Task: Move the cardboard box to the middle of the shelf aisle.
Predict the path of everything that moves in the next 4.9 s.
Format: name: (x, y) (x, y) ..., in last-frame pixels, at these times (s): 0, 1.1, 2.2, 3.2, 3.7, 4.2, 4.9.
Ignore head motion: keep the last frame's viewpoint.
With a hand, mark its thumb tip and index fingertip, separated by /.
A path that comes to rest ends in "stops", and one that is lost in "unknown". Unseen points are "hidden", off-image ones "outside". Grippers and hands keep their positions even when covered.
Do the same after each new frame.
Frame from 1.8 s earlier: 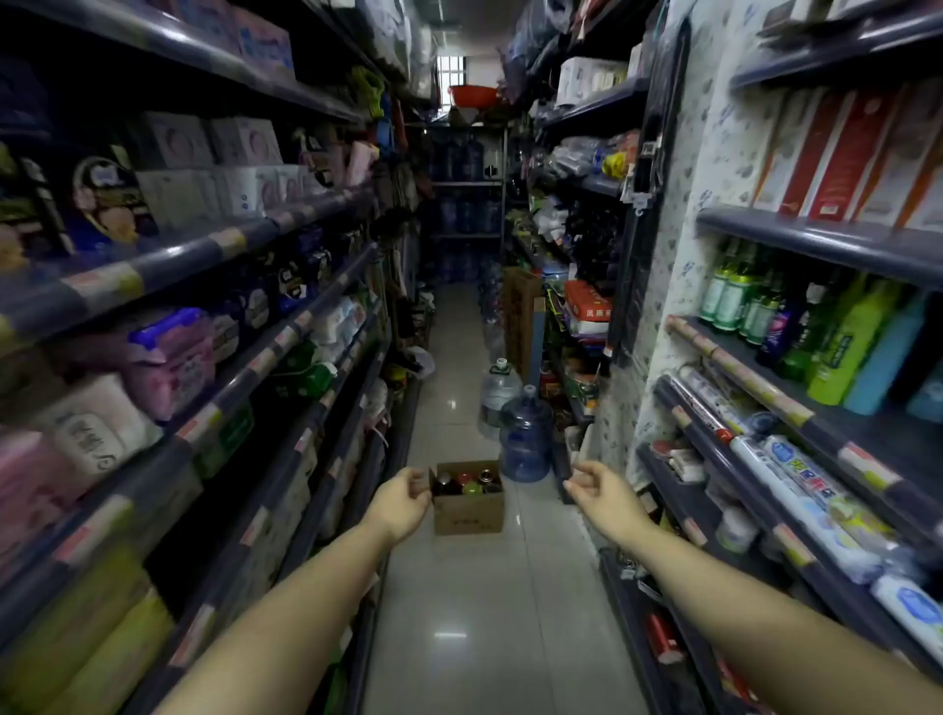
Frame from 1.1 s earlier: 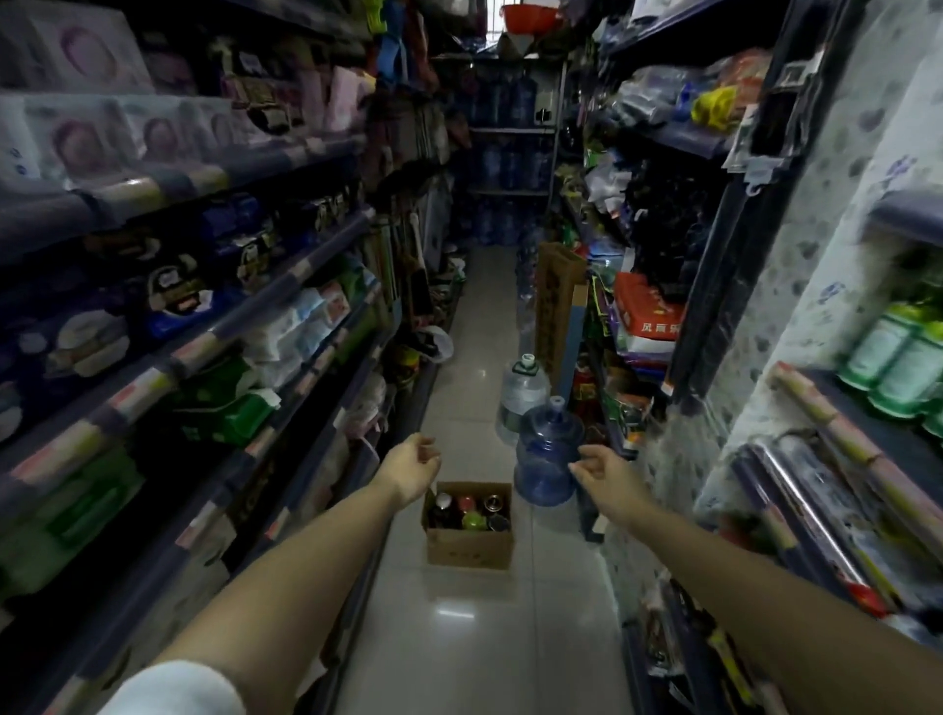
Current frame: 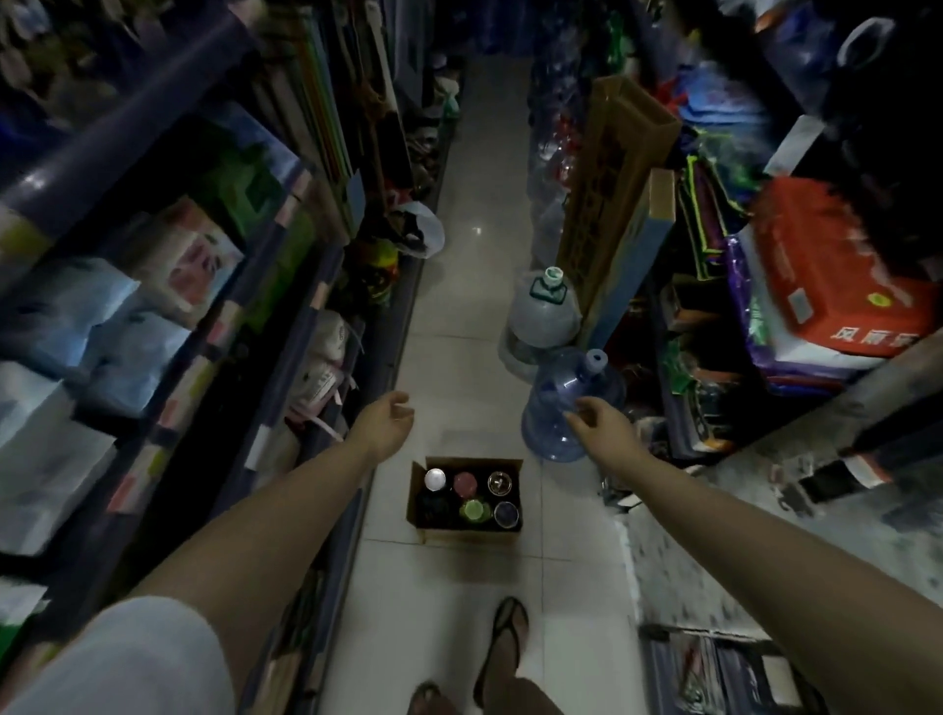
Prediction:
open cardboard box: (466, 500) (466, 500) (473, 502) (579, 507) outside outside hidden
lime green sports bottle: (474, 512) (474, 512) (474, 503) (579, 524) outside outside hidden
dark navy thermos: (505, 515) (505, 515) (504, 509) (627, 595) outside outside hidden
red thermos with black label: (466, 485) (466, 485) (464, 478) (594, 466) outside outside hidden
gold thermos: (500, 484) (500, 484) (496, 485) (647, 534) outside outside hidden
clear bottle with black and orange lid: (435, 509) (435, 509) (439, 504) (519, 468) (642, 658) outside hidden
clear glass tumbler with silver lid: (435, 481) (435, 481) (438, 477) (552, 425) (735, 673) outside hidden
left hand: (410, 417)/(404, 403) (411, 480)/(409, 469) (411, 483)/(408, 460) (506, 399)/(516, 366) (685, 575)/(742, 564) outside unknown
right hand: (566, 417)/(573, 408) (517, 478)/(528, 473) (529, 489)/(536, 470) (719, 618)/(763, 593) outside unknown

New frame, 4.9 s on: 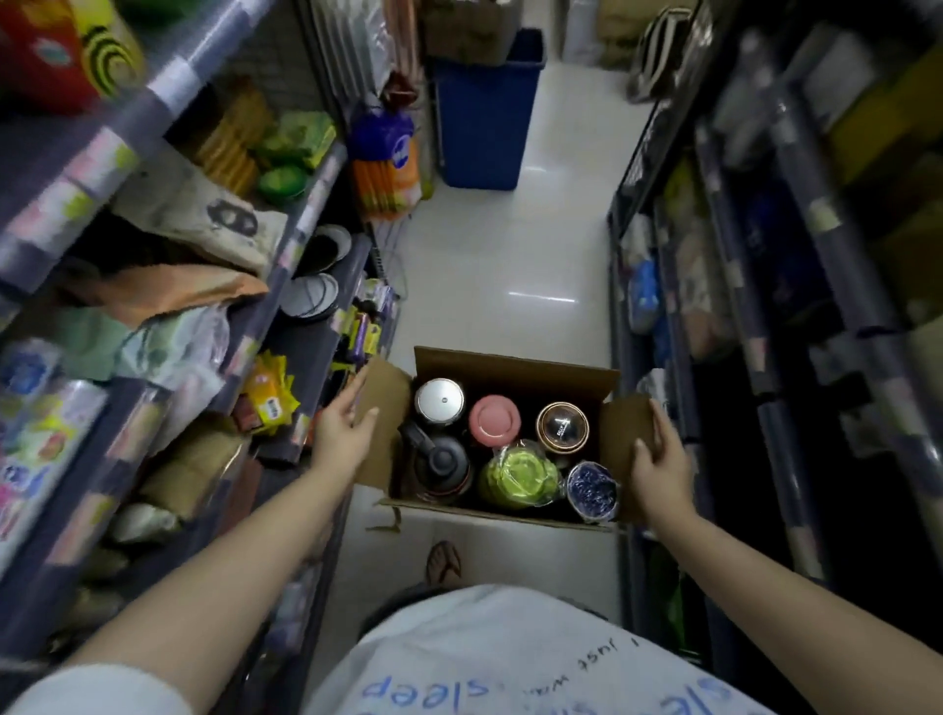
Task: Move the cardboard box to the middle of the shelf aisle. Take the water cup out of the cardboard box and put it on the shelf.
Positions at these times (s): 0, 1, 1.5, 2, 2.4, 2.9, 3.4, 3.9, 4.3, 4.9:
open cardboard box: (504, 438) (487, 263) (340, 409) outside outside outside outside outside outside outside
lime green sports bottle: (520, 479) (507, 297) (377, 417) (373, 711) outside outside outside outside stops
dark navy thermos: (591, 491) (555, 273) (394, 357) (330, 626) outside outside outside outside stops
red thermos with black label: (494, 422) (466, 266) (316, 428) outside outside outside outside outside stops
gold thermos: (561, 427) (512, 240) (342, 369) (282, 707) outside outside outside outside stops
clear bottle with black and orange lid: (439, 463) (454, 318) (350, 487) outside outside outside outside outside stops
clear glass tumbler with silver lid: (439, 401) (422, 278) (280, 482) outside outside outside outside outside stops
left hand: (372, 415)/(363, 368) (382, 319)/(350, 299) (266, 565)/(206, 581) outside outside outside outside outside outside outside
right hand: (643, 444)/(653, 401) (563, 214)/(551, 185) (379, 307)/(342, 289) (238, 594)/(180, 613) outside outside outside outside outside outside

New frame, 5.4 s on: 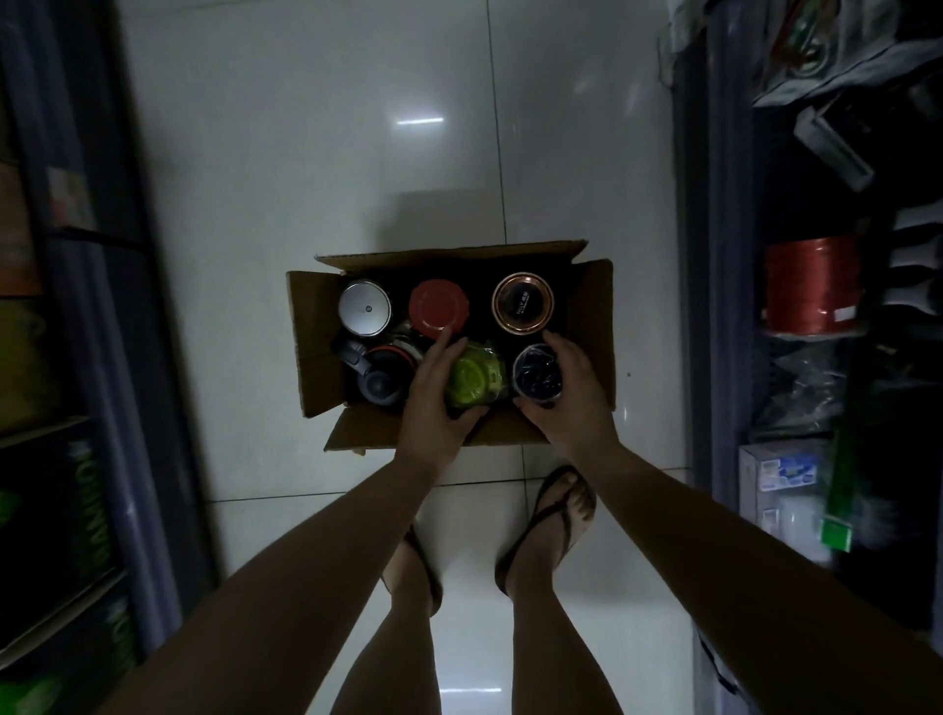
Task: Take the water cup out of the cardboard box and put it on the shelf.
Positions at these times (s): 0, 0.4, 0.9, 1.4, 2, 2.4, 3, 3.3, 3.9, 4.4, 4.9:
lime green sports bottle: (474, 377) (458, 372) (371, 504) hidden hidden hidden hidden hidden hidden hidden hidden
left hand: (486, 410)/(467, 340) (473, 400)/(444, 341) unknown
right hand: (514, 400)/(544, 333) (524, 407)/(563, 340) unknown

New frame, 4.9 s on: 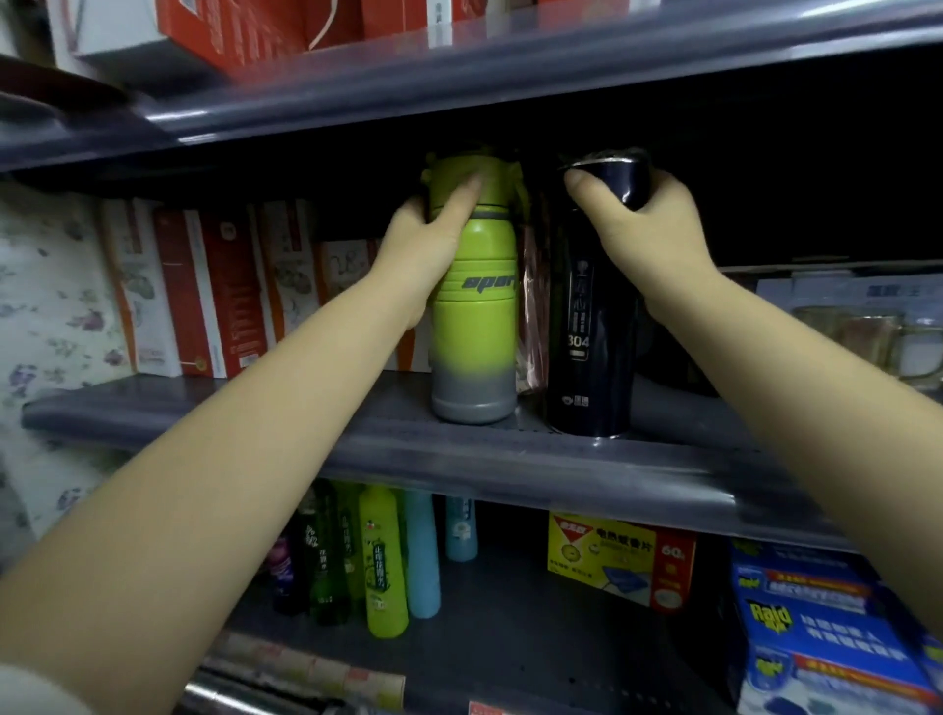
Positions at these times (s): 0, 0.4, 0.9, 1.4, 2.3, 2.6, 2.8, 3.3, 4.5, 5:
lime green sports bottle: (474, 289) (465, 271) stops
dark navy thermos: (597, 298) (547, 326) stops
gold thermos: outside outside outside outside outside outside outside outside outside (125, 353)
left hand: (478, 177)/(462, 188) (307, 362)/(292, 324) outside outside outside outside outside outside outside outside
right hand: (568, 164)/(585, 181) (551, 215)/(593, 181) outside outside outside outside outside outside outside/(43, 510) (9, 197)/(160, 139)

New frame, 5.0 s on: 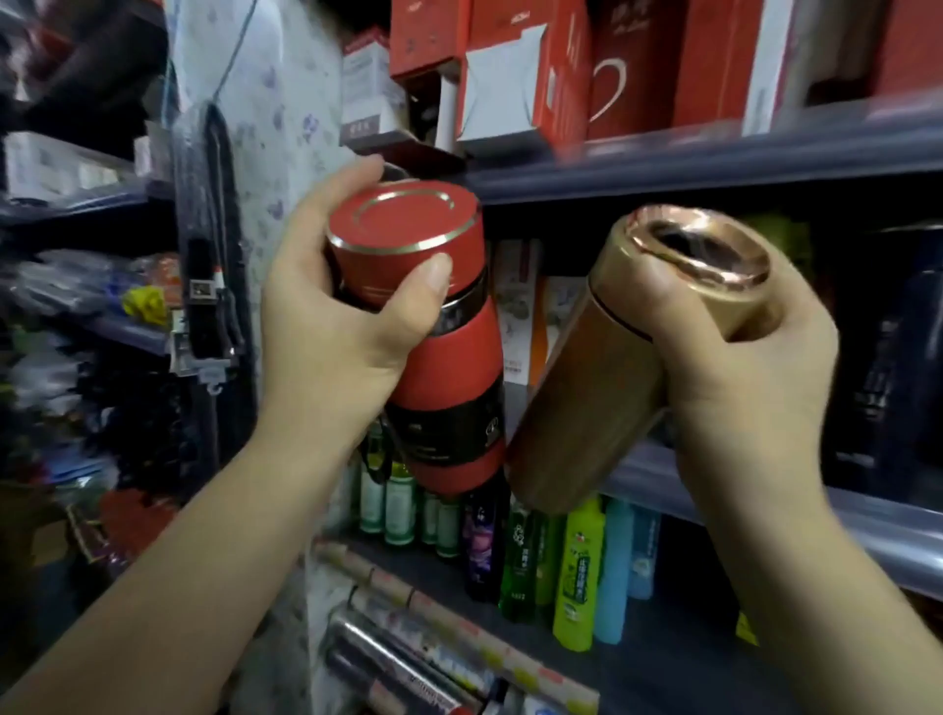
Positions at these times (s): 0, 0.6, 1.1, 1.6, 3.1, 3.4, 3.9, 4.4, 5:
red thermos with black label: (435, 342) (508, 299) (511, 320) (518, 328) hidden hidden hidden hidden hidden
gold thermos: (619, 361) (598, 303) (584, 327) (578, 334) hidden hidden hidden hidden hidden
left hand: (435, 255)/(385, 179) (526, 247)/(470, 190) (527, 230)/(481, 229) (538, 253)/(490, 244) outside outside outside outside outside
right hand: (641, 263)/(666, 221) (571, 245)/(635, 200) (562, 224)/(598, 226) (557, 233)/(582, 245) outside outside outside outside outside

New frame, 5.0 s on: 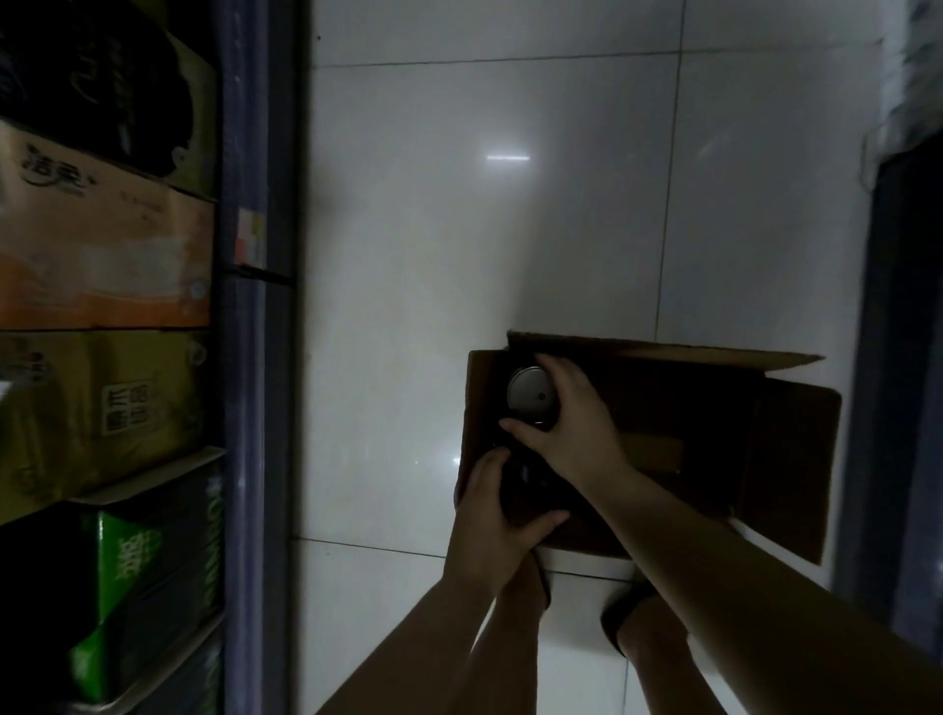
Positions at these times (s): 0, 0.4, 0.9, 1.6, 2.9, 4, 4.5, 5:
clear bottle with black and orange lid: (525, 481) (533, 475) (542, 462) (582, 437) hidden hidden hidden hidden
clear glass tumbler with silver lid: (532, 394) (537, 388) (611, 417) (714, 451) hidden hidden hidden hidden
left hand: (563, 506)/(513, 443) (577, 489)/(520, 430) (562, 489)/(510, 434) (624, 482)/(560, 394) unknown
right hand: (500, 422)/(532, 357) (509, 404)/(545, 372) (579, 435)/(619, 394) (684, 503)/(738, 399) unknown

